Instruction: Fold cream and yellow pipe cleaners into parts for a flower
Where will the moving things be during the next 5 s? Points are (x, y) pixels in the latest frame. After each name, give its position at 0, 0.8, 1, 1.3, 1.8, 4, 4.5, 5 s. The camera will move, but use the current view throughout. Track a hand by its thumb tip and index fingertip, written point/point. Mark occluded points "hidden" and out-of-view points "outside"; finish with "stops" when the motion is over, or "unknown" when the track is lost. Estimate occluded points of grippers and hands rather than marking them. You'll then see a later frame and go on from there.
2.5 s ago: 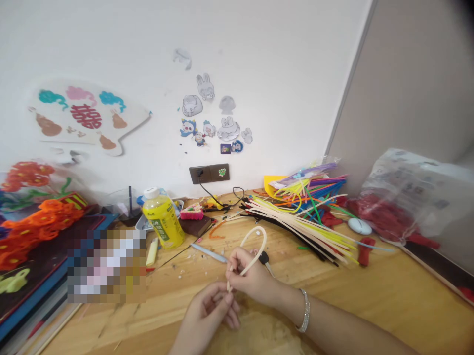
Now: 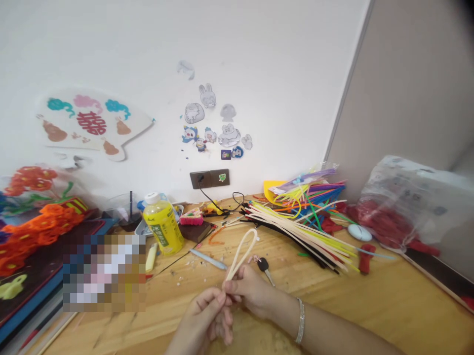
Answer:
cream pipe cleaner: (240, 257) (235, 258) (235, 259) (236, 263) (238, 268) (242, 273) (243, 273) (237, 256)
left hand: (229, 295)/(229, 308) (229, 292)/(229, 307) (229, 292)/(228, 308) (232, 295)/(229, 312) (234, 298)/(231, 315) (236, 304)/(232, 322) (236, 304)/(232, 322) (227, 291)/(225, 305)
right hand: (224, 287)/(227, 289) (225, 277)/(224, 283) (229, 265)/(226, 275) (236, 252)/(235, 261) (244, 239)/(243, 249) (250, 237)/(247, 249) (251, 236)/(247, 248) (242, 247)/(234, 254)

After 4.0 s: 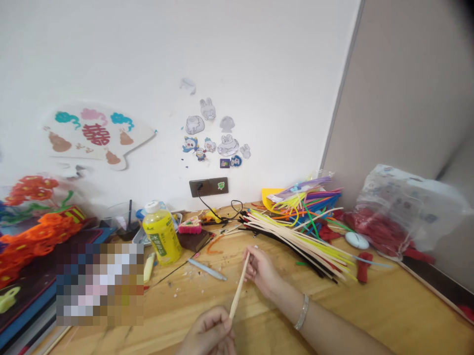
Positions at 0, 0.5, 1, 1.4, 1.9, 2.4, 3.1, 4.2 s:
cream pipe cleaner: (240, 283) (241, 283) (235, 265) (235, 272) (223, 282) (223, 287) (223, 289) (220, 297)
left hand: (234, 315)/(230, 335) (234, 316)/(230, 335) (226, 302)/(223, 317) (216, 293)/(214, 304) (213, 290)/(212, 303) (213, 292)/(214, 306) (216, 293)/(218, 308) (220, 302)/(220, 317)
right hand: (248, 245)/(246, 258) (249, 245)/(246, 257) (241, 256)/(232, 264) (241, 257)/(235, 272) (231, 279)/(240, 285) (226, 289)/(238, 292) (225, 288)/(241, 291) (220, 304)/(212, 295)

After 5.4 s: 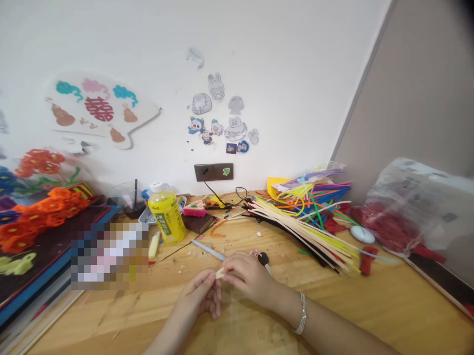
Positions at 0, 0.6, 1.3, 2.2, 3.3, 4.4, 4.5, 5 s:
cream pipe cleaner: (221, 273) (222, 269) (222, 276) (231, 273) (236, 277) (234, 281) stops
left hand: (219, 272)/(219, 288) (218, 274)/(220, 290) (219, 284)/(218, 298) (219, 287)/(216, 307) (226, 291)/(224, 312) (226, 297)/(220, 324) stops
right hand: (223, 276)/(223, 279) (225, 271)/(225, 275) (221, 278)/(223, 282) (228, 283)/(233, 284) (228, 270)/(234, 293) (239, 257)/(238, 291) (239, 257)/(238, 290) (237, 257)/(239, 285)

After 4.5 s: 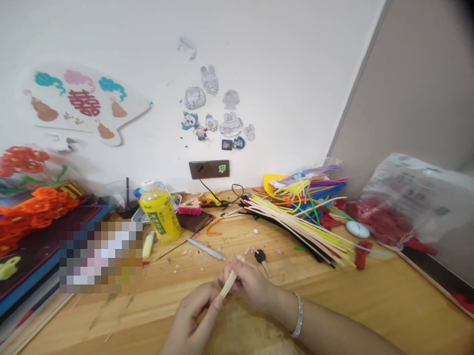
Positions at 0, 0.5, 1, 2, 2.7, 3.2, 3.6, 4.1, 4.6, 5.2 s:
cream pipe cleaner: (230, 280) (231, 281) (227, 278) (229, 276) (224, 272) (224, 272) (223, 272) (223, 273) (219, 270) (225, 275)
left hand: (222, 297)/(215, 325) (221, 295)/(214, 324) (220, 289)/(212, 318) (221, 288)/(213, 319) (216, 281)/(213, 305) (213, 281)/(209, 306) (209, 277)/(205, 302) (206, 272)/(199, 301) (204, 271)/(201, 297) (218, 285)/(218, 301)
right hand: (234, 256)/(234, 289) (233, 256)/(235, 284) (235, 256)/(234, 280) (237, 247)/(236, 276) (236, 250)/(233, 273) (234, 251)/(232, 272) (233, 262)/(238, 272) (229, 282)/(229, 270) (225, 267)/(230, 273) (220, 282)/(228, 281)

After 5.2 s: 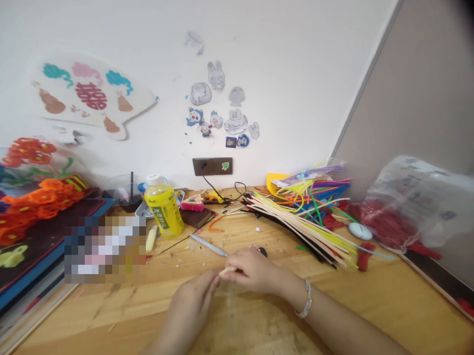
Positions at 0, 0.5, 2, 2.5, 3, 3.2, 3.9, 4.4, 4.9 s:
cream pipe cleaner: (227, 271) (225, 274) (225, 267) (226, 266) (224, 264) stops
left hand: (219, 280)/(219, 296) (220, 284)/(218, 298) (213, 281)/(214, 293) (214, 279)/(214, 293) (213, 276)/(212, 289) (212, 277)/(212, 290) (222, 272)/(223, 292) (217, 265)/(219, 288) (225, 270)/(229, 288)
right hand: (222, 277)/(229, 277) (227, 272)/(240, 278) (231, 263)/(231, 262) (233, 260)/(232, 262) (236, 256)/(233, 257) (237, 256)/(233, 258) (232, 248)/(226, 260) (233, 251)/(224, 264) (226, 257)/(224, 262)

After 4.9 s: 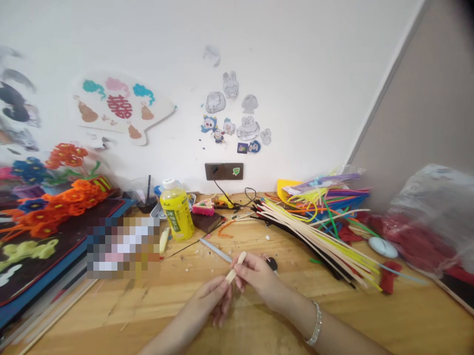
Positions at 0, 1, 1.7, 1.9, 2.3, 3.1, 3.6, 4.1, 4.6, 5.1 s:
cream pipe cleaner: (235, 269) (234, 279) (231, 286) (234, 287) (231, 279) (231, 273) (230, 281) (231, 285) (232, 282) (233, 274)
left hand: (235, 279)/(238, 298) (239, 285)/(232, 311) (232, 279)/(232, 309) (234, 281)/(232, 311) (229, 277)/(235, 299) (229, 278)/(236, 300) (227, 275)/(227, 293) (230, 278)/(224, 305) (235, 282)/(232, 297) (232, 287)/(236, 300)
right hand: (236, 265)/(234, 270) (235, 274)/(233, 282) (231, 284)/(233, 285) (232, 287)/(228, 286) (233, 278)/(230, 278) (236, 275)/(233, 282) (234, 284)/(235, 287) (233, 290)/(240, 293) (230, 295)/(235, 289) (235, 277)/(231, 280)

